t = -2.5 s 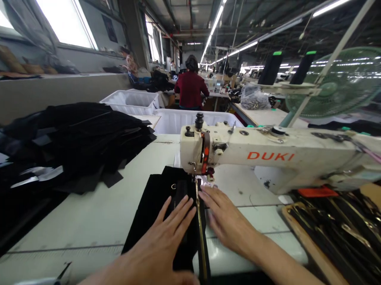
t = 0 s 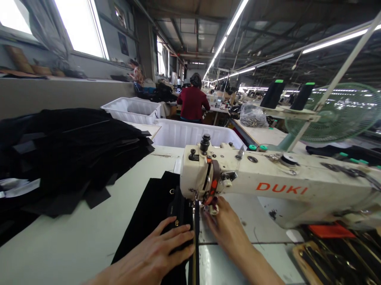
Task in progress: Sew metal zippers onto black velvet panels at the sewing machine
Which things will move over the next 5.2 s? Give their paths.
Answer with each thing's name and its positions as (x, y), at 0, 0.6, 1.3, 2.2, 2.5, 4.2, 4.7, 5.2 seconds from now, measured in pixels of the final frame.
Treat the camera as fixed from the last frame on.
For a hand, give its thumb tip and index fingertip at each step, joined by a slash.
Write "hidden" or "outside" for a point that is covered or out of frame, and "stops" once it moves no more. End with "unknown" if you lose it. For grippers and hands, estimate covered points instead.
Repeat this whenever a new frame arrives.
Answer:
black velvet panel with leather tab: (154, 214) (154, 217) (157, 221) (157, 196) (159, 192) hidden hidden (230, 229)
gold metal zipper on black tape: (196, 241) (195, 255) (194, 254) (193, 232) (193, 221) hidden hidden (188, 230)
plain black velvet panel: hidden hidden hidden hidden hidden (81, 131) (112, 138) (123, 257)
left hand: (182, 278)/(207, 250) outside/(204, 254) outside/(206, 262) (182, 278)/(200, 227) (184, 263)/(199, 220) (106, 147)/(104, 138) (93, 166)/(101, 163) (132, 229)/(145, 205)
right hand: (208, 212)/(199, 206) (202, 204)/(199, 204) (196, 196)/(196, 192) (205, 225)/(193, 210) (207, 228)/(192, 217) unknown

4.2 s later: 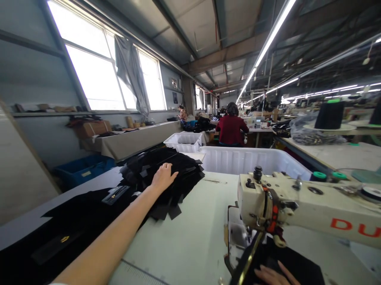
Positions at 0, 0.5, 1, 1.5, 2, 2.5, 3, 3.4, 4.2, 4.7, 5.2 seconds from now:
black velvet panel with leather tab: hidden hidden (307, 274) (313, 284) outside outside outside outside outside (314, 274) (312, 272)
gold metal zipper on black tape: hidden hidden (253, 260) (257, 277) outside outside outside (262, 281) (261, 283) (261, 275) (261, 277)
plain black velvet panel: (170, 164) (186, 168) (200, 265) (199, 265) outside (220, 268) (220, 263) (220, 257) (218, 258) (220, 249) (221, 249)
left hand: (181, 173)/(179, 168) (178, 187)/(180, 185) (203, 242)/(209, 224) (217, 250)/(218, 226) (243, 250)/(243, 227) outside/(254, 256) outside/(264, 264) outside/(269, 264) outside/(267, 263) (247, 266)/(260, 245) (246, 268)/(258, 244)

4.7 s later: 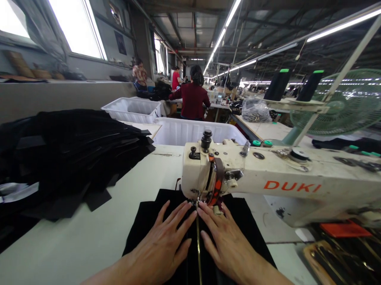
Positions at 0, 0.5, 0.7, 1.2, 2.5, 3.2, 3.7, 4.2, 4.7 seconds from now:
black velvet panel with leather tab: (241, 226) (239, 224) (240, 227) (248, 249) (252, 241) (248, 248) (247, 256) (245, 250) (247, 265)
gold metal zipper on black tape: (198, 241) (198, 243) (198, 247) (201, 252) (208, 240) (202, 250) (204, 257) (202, 251) (200, 258)
plain black velvet panel: (158, 231) (158, 231) (159, 237) (155, 261) (148, 252) (147, 260) (147, 267) (148, 267) (148, 270)
left hand: (187, 237)/(201, 213) (186, 239)/(200, 214) (187, 235)/(199, 212) outside outside outside outside outside outside
right hand: (207, 232)/(196, 210) (207, 233)/(196, 211) (205, 229)/(196, 208) outside/(199, 281) (229, 283)/outside outside outside outside outside

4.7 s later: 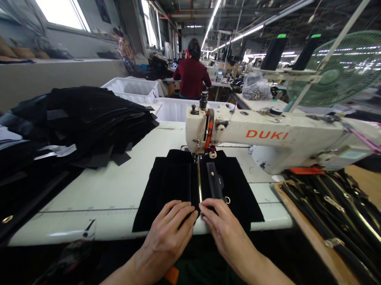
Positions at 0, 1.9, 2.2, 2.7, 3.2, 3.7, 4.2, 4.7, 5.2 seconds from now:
black velvet panel with leather tab: (231, 186) hidden (229, 169) (229, 164) (229, 165) (230, 164) (230, 164) (229, 160) (229, 159)
gold metal zipper on black tape: (199, 184) (199, 171) (198, 166) (196, 162) (197, 164) (197, 163) (198, 163) (197, 160) (197, 159)
plain black velvet panel: (167, 187) (169, 169) (169, 162) (170, 151) (171, 151) (171, 150) (171, 152) (171, 151) (170, 147)
left hand: (192, 221)/(203, 213) (186, 208)/(201, 194) (183, 203)/(200, 182) (190, 184)/(200, 170) (192, 168)/(198, 167) (195, 172)/(200, 171) (194, 173)/(199, 172) (194, 173)/(200, 171) (194, 166)/(200, 165)

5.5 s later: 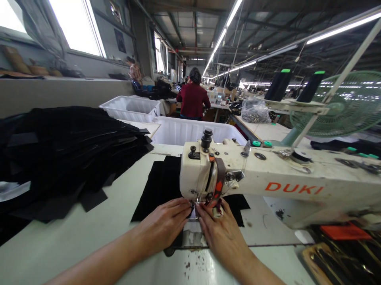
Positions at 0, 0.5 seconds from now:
left hand: (189, 218)/(197, 211) (190, 228)/(194, 214)

